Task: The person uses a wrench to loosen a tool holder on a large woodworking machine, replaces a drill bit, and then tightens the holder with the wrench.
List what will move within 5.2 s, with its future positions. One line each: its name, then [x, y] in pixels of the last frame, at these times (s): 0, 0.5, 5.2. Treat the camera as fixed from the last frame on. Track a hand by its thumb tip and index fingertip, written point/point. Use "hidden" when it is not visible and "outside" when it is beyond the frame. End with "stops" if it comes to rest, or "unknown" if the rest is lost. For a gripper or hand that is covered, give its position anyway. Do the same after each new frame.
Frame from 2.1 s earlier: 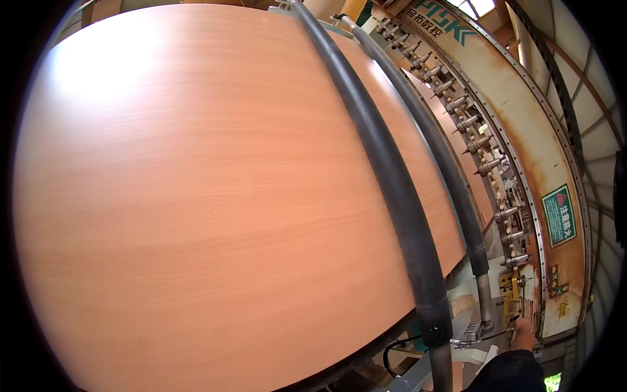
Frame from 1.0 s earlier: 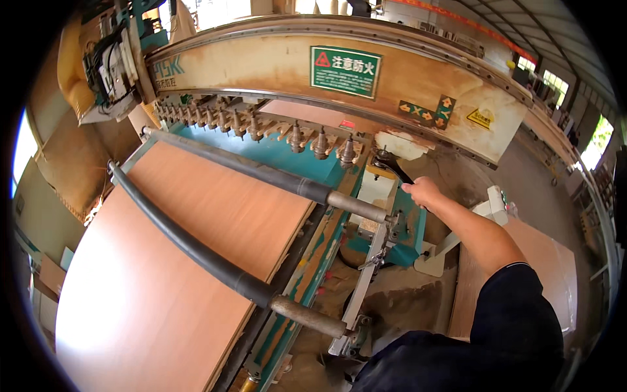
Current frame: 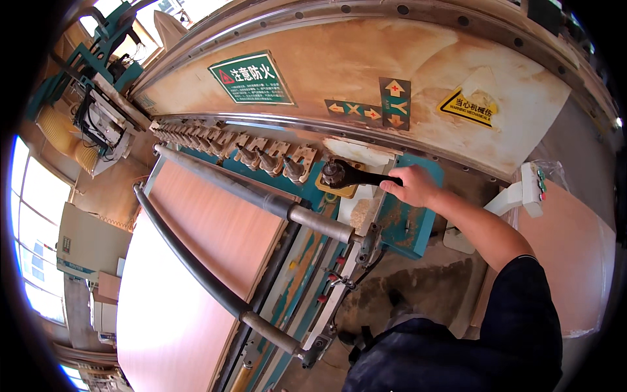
black wrench: [362, 177] [359, 171] [476, 156]
left hand: [285, 387]/[271, 387] outside [246, 389]/outside
right hand: [381, 185]/[392, 184] [375, 177]/[389, 170] [447, 194]/[474, 197]

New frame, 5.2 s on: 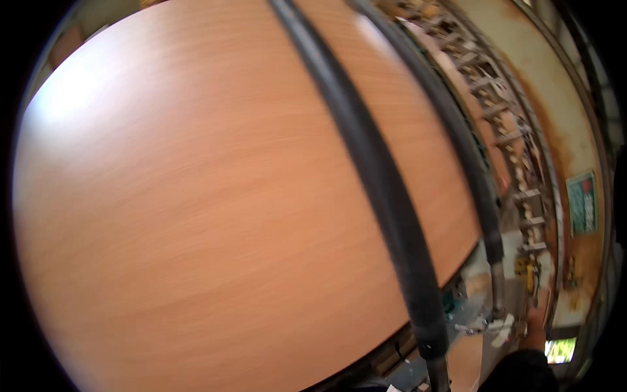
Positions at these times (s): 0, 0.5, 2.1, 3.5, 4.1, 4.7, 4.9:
black wrench: [536, 291] [523, 267] [447, 269] stops
metal drill bit: hidden hidden [466, 318] [493, 315] [512, 321] [520, 298] [523, 296]
yellow bit case cap: hidden hidden hidden hidden [506, 326] [519, 291] [523, 289]
left hand: outside outside [419, 298]/[419, 284] [394, 290]/[389, 284] [506, 331]/[508, 317] [491, 296]/[480, 285] [404, 304]/[398, 295]
right hand: [528, 300]/[528, 309] [523, 284]/[523, 291] [466, 315]/[463, 316] [493, 317]/[491, 318] [513, 322]/[513, 316] [521, 298]/[516, 293] [526, 290]/[521, 287]

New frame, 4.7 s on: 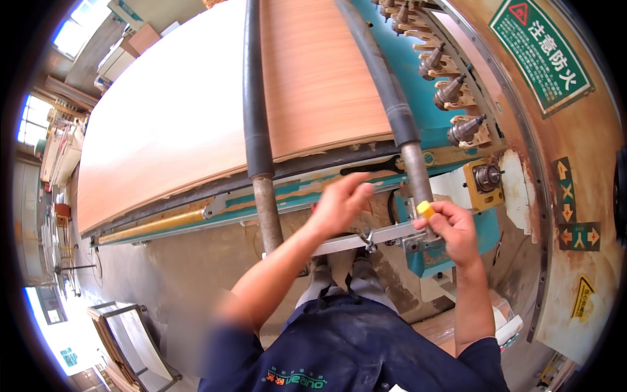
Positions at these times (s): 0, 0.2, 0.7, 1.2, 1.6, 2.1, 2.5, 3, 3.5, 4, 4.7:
steel tool holder with collet nut: [487, 177] [487, 177] [487, 177] [487, 177] [487, 177] [487, 177] [484, 174] [482, 176] [491, 159] [299, 339] [175, 351]
metal drill bit: [428, 224] [448, 236] [447, 250] [436, 230] [379, 243] hidden hidden hidden hidden hidden hidden
yellow bit case cap: [425, 209] [450, 222] [456, 227] [459, 227] [406, 247] [396, 244] [470, 178] [475, 178] [480, 158] [274, 344] [173, 361]
clear plastic bit case tube: hidden hidden hidden [357, 189] [373, 242] [383, 247] hidden hidden hidden hidden hidden
left hand: [368, 189]/[364, 175] [322, 192]/[320, 183] [312, 192]/[311, 186] [355, 203]/[355, 191] [366, 251]/[376, 222] [391, 247]/[390, 237] [478, 194]/[473, 154] [484, 189]/[476, 165] [495, 175]/[485, 151] [315, 347]/[294, 320] [169, 352]/[172, 350]
right hand: [428, 224]/[421, 212] [456, 228]/[447, 217] [461, 238]/[457, 215] [456, 234]/[469, 216] [399, 257]/[422, 237] [405, 267]/[419, 244] [445, 178]/[459, 166] [441, 163]/[457, 151] [446, 182]/[458, 168] [382, 301]/[387, 296] [292, 284]/[286, 270]

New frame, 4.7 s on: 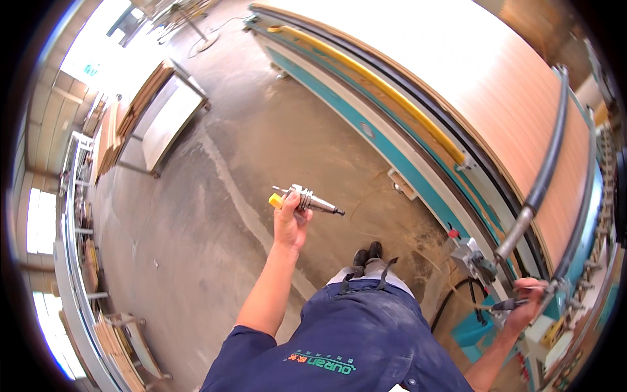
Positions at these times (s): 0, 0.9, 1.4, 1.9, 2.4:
steel tool holder with collet nut: [312, 201] [194, 138] [182, 109] [185, 69] [204, 28]
yellow bit case cap: [276, 201] [188, 148] [172, 122] [177, 76] [202, 29]
metal caliper: [509, 305] [250, 129] [230, 97] [270, 72] hidden
left hand: [293, 190]/[295, 192] [194, 136]/[197, 138] [172, 115]/[180, 113] [177, 73]/[185, 71] [204, 27]/[209, 30]
right hand: [532, 290]/[524, 278] [252, 136]/[266, 130] [233, 89]/[245, 90] [266, 77]/[273, 77] [225, 34]/[228, 29]

